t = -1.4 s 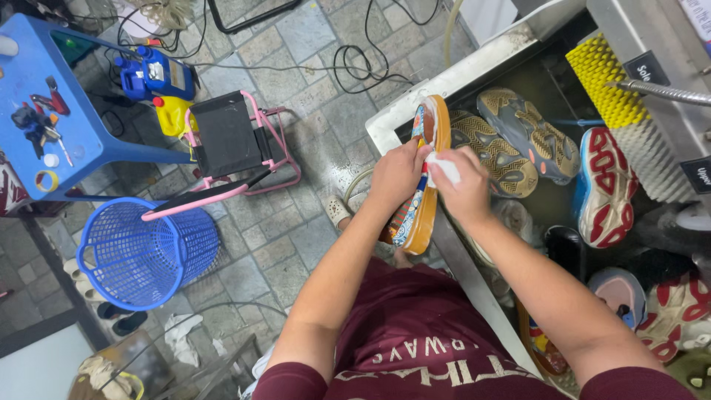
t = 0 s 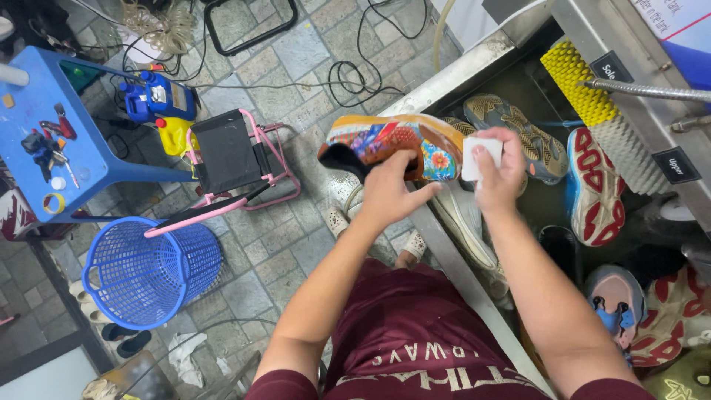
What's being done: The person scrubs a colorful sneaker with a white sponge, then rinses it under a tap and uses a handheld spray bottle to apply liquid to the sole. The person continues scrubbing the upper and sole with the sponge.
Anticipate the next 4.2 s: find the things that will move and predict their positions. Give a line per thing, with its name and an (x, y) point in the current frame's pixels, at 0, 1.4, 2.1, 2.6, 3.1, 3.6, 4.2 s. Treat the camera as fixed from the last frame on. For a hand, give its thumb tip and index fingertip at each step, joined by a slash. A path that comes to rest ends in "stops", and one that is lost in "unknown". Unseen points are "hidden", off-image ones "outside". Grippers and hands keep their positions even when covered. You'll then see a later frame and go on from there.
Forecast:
colorful patterned sneaker with gum sole: (394, 144) (407, 134) (390, 181) (385, 170) (395, 151) (387, 164) (397, 167)
white sponge: (480, 158) (456, 144) (455, 152) (443, 165) (446, 161) (415, 171) (438, 173)
left hand: (433, 187)/(413, 161) (440, 162)/(431, 151) (338, 189)/(366, 187) (345, 164)/(359, 164) (368, 152)/(366, 117) (366, 191)/(382, 128) (379, 190)/(391, 139)
right hand: (478, 146)/(486, 134) (451, 127)/(454, 126) (445, 161)/(454, 131) (430, 180)/(442, 148) (429, 179)/(444, 151) (408, 184)/(413, 163) (432, 185)/(435, 167)

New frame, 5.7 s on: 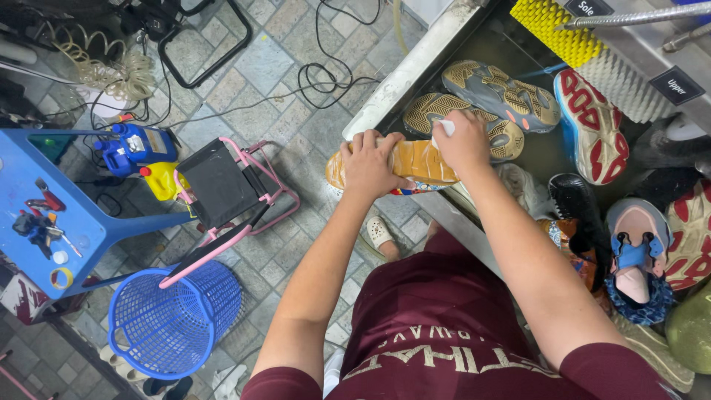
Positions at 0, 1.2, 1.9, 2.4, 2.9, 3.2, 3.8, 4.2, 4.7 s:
white sponge: (442, 130) (459, 159) (468, 156) (410, 146) (427, 168) (429, 134) (468, 142) (451, 162) (407, 131)
left hand: (411, 190)/(401, 138) (414, 187)/(403, 136) (418, 187)/(407, 136) (415, 186)/(400, 134) (414, 186)/(397, 134) (413, 188)/(400, 136) (414, 185)/(399, 133) (411, 185)/(396, 133) (385, 191)/(360, 132)
right hand: (435, 122)/(445, 120) (458, 147)/(464, 146) (461, 175)/(465, 154) (411, 164)/(409, 149) (431, 178)/(426, 166) (427, 145)/(426, 134) (468, 151)/(472, 144) (448, 179)/(451, 167) (409, 143)/(408, 126)

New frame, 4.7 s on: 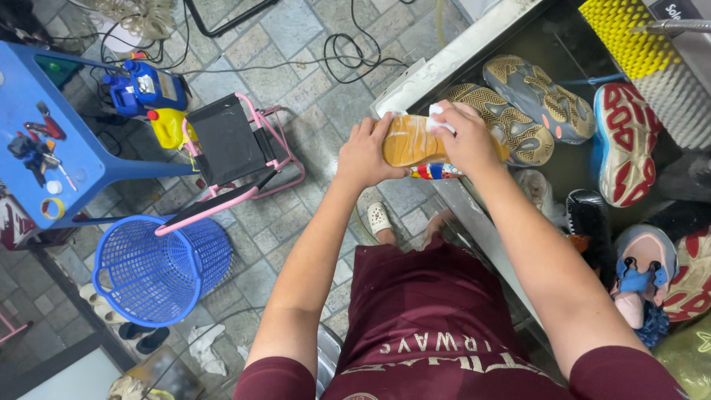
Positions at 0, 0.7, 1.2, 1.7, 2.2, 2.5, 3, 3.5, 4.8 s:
colorful patterned sneaker with gum sole: (433, 144) (436, 145) (435, 143) (438, 143) (440, 144) (438, 148) (437, 160) (427, 153) (440, 166)
white sponge: (439, 118) (420, 144) (428, 143) (407, 161) (407, 149) (431, 112) (441, 131) (446, 134) (428, 150)
left hand: (406, 177)/(390, 112) (403, 178)/(387, 114) (405, 180)/(389, 114) (405, 181)/(390, 114) (405, 182)/(392, 115) (406, 185)/(393, 118) (395, 168)/(375, 142) (435, 184)/(415, 122) (443, 184)/(448, 139)
right hand: (438, 131)/(441, 113) (424, 151)/(423, 140) (431, 149)/(426, 130) (413, 164)/(405, 146) (414, 157)/(409, 140) (429, 122)/(430, 110) (433, 140)/(442, 123) (437, 148)/(447, 137) (423, 162)/(431, 152)

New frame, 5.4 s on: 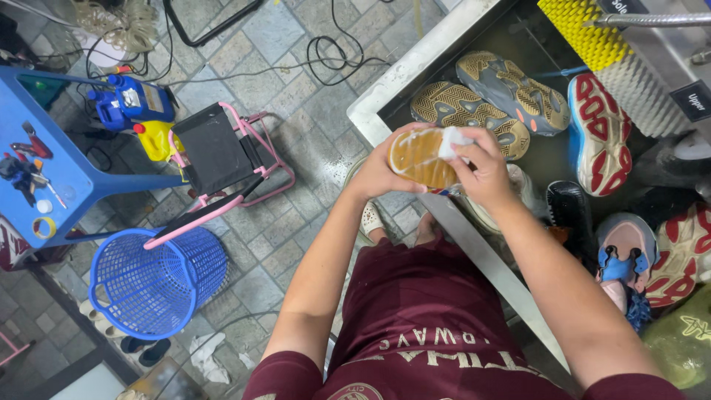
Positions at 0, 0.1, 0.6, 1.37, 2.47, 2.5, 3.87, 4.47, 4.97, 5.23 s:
colorful patterned sneaker with gum sole: (431, 161) (436, 161) (436, 163) (354, 164) (514, 193) (515, 201) (533, 190) (546, 149) (554, 149) (544, 153)
white sponge: (453, 143) (473, 146) (438, 154) (468, 151) hidden hidden (513, 178) stops
left hand: (422, 192)/(426, 127) (418, 190)/(415, 125) (416, 194)/(410, 128) (272, 160)/(290, 151) (498, 124)/(466, 150) (506, 126)/(467, 154) outside (567, 84)/(588, 111) (566, 81)/(592, 112) (560, 87)/(585, 118)
right hand: (449, 160)/(455, 152) (469, 158)/(477, 151) (437, 173)/(438, 162) (474, 141)/(480, 137) (531, 262)/(563, 220) (539, 263)/(563, 222) (548, 244)/(524, 224) (575, 178)/(544, 149) (574, 172)/(548, 154) (551, 187)/(527, 170)

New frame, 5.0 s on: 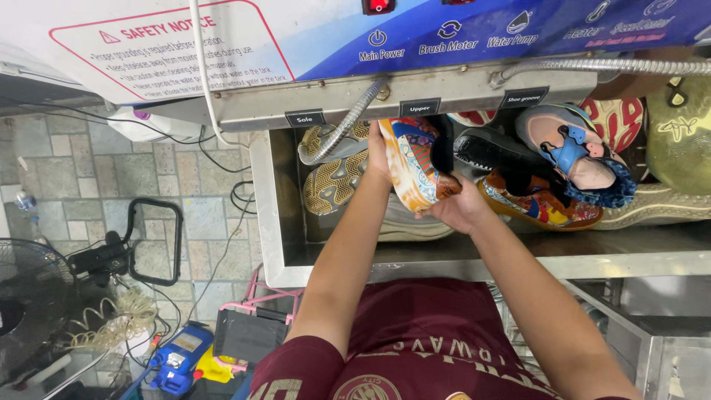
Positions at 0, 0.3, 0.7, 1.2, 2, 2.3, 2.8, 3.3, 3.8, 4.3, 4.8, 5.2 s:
colorful patterned sneaker with gum sole: (420, 159) (417, 168) (421, 186) (411, 166) (422, 160) (418, 149) (417, 151) (429, 161) (430, 171) (416, 187) (411, 184) (425, 174)
left hand: (377, 113)/(414, 107) (374, 126)/(413, 120) (373, 153)/(416, 146) (365, 129)/(410, 124) (382, 123)/(390, 122) (398, 130)/(402, 122) (398, 162)/(403, 124) (423, 199)/(428, 167) (420, 204)/(427, 165) (430, 161)/(425, 133) (426, 139)/(424, 127) (434, 169)/(436, 132)
right hand: (445, 165)/(416, 174) (448, 183)/(421, 190) (453, 216)/(434, 208) (436, 198)/(430, 174) (437, 171)/(418, 165) (430, 140)/(417, 137) (426, 163)/(433, 119) (441, 173)/(443, 133) (432, 218)/(445, 150) (423, 177)/(418, 160) (420, 157)/(411, 152) (421, 179)/(422, 154)

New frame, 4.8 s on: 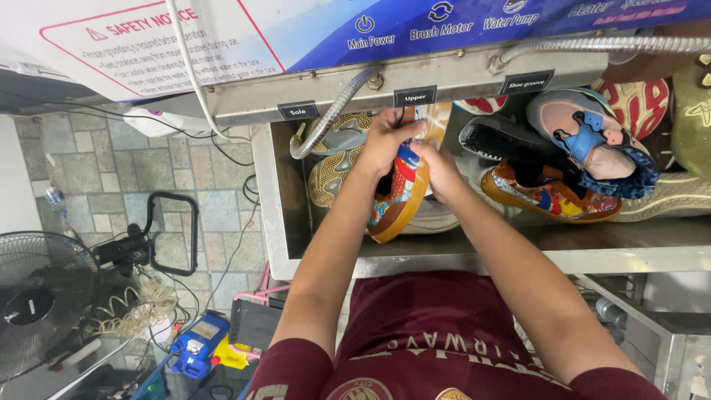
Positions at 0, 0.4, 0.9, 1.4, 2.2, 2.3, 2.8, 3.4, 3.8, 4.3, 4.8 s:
colorful patterned sneaker with gum sole: (409, 172) (421, 161) (410, 169) (419, 179) (506, 187) (531, 175) (592, 175) (626, 114) (619, 140) (638, 168) (630, 151)
left hand: (422, 126)/(420, 113) (428, 155)/(428, 117) (395, 130)/(396, 111) (401, 155)/(394, 143) (489, 250)/(493, 226) (504, 237)/(490, 228) (574, 184)/(597, 186) (582, 100)/(630, 100) (576, 138)/(625, 140) (607, 178)/(616, 164) (633, 101)/(600, 94)
right hand: (417, 145)/(409, 140) (418, 167)/(418, 142) (416, 149)/(406, 131) (430, 200)/(433, 136) (544, 185)/(508, 179) (567, 190)/(537, 175) (610, 204)/(621, 162) (656, 120)/(642, 112) (635, 181)/(629, 163) (662, 238)/(663, 215) (660, 195)/(662, 172)

